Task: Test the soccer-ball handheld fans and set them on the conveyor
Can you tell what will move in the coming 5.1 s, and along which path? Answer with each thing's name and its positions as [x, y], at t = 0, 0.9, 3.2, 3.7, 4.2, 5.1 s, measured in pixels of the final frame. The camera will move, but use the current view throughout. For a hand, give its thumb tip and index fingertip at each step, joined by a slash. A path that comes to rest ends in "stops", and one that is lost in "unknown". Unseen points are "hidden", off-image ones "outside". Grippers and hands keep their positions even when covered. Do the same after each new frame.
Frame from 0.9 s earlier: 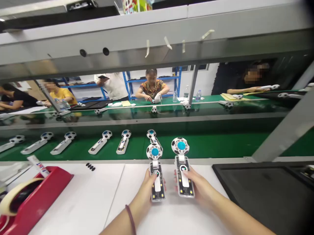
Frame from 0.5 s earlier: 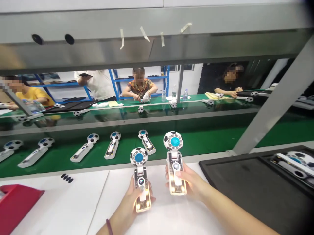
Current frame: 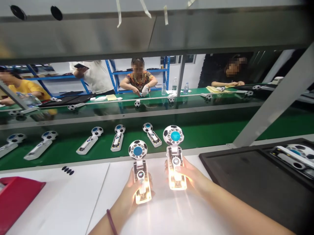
soccer-ball handheld fan: [140, 172] [140, 171] [119, 155] [134, 134] stops
soccer-ball handheld fan: [175, 159] [173, 161] [240, 131] [191, 119] stops
soccer-ball handheld fan: [118, 138] [118, 138] [118, 138] [118, 138] [166, 127] [137, 165]
soccer-ball handheld fan: [152, 134] [152, 134] [152, 134] [191, 129] [199, 124] [171, 162]
left hand: [145, 178]/[144, 170] [145, 179]/[143, 170] [128, 153]/[120, 139] [158, 131]/[156, 129] [164, 129]/[168, 134] [139, 171]/[135, 159]
right hand: [176, 167]/[170, 160] [173, 171]/[168, 159] [209, 129]/[205, 126] [184, 126]/[187, 121] [195, 122]/[193, 128] [168, 175]/[165, 159]

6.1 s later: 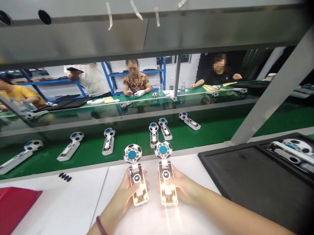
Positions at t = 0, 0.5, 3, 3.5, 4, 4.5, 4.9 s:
soccer-ball handheld fan: [154, 134] [154, 134] [154, 134] [182, 127] [196, 124] [210, 118] [200, 161]
soccer-ball handheld fan: [136, 175] [138, 176] hidden [122, 143] [128, 134] stops
soccer-ball handheld fan: [166, 173] [166, 173] hidden [192, 129] [184, 116] stops
soccer-ball handheld fan: [108, 141] [108, 141] [108, 141] [108, 141] [155, 132] [160, 128] [138, 165]

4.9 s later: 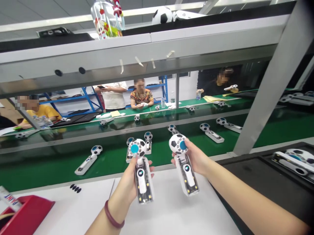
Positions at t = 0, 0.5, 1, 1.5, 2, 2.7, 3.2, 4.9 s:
soccer-ball handheld fan: [183, 164] [177, 171] [169, 167] [167, 168] [168, 168] [168, 169] [167, 169] hidden
soccer-ball handheld fan: [141, 170] [136, 178] [140, 177] [138, 176] [138, 176] [137, 176] [138, 175] hidden
left hand: [137, 154]/[145, 159] [139, 176]/[141, 171] [143, 182]/[145, 178] [145, 183]/[145, 180] [145, 182]/[145, 180] [143, 183]/[144, 179] [145, 186]/[146, 180] unknown
right hand: [182, 138]/[174, 150] [175, 169]/[171, 161] [166, 172]/[166, 165] [164, 175]/[166, 166] [165, 174]/[167, 166] [165, 178]/[166, 166] [165, 180]/[166, 166] unknown

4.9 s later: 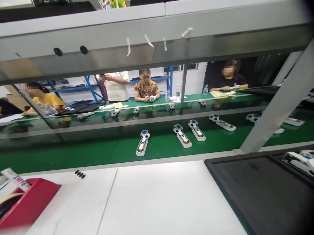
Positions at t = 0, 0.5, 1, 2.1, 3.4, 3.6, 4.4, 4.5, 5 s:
soccer-ball handheld fan: hidden [232, 130] [204, 132] stops
soccer-ball handheld fan: [182, 136] [182, 136] [191, 131] [184, 157] [172, 165] [173, 163] [172, 166] stops
soccer-ball handheld fan: [143, 143] [143, 143] [143, 143] [145, 169] [146, 170] stops

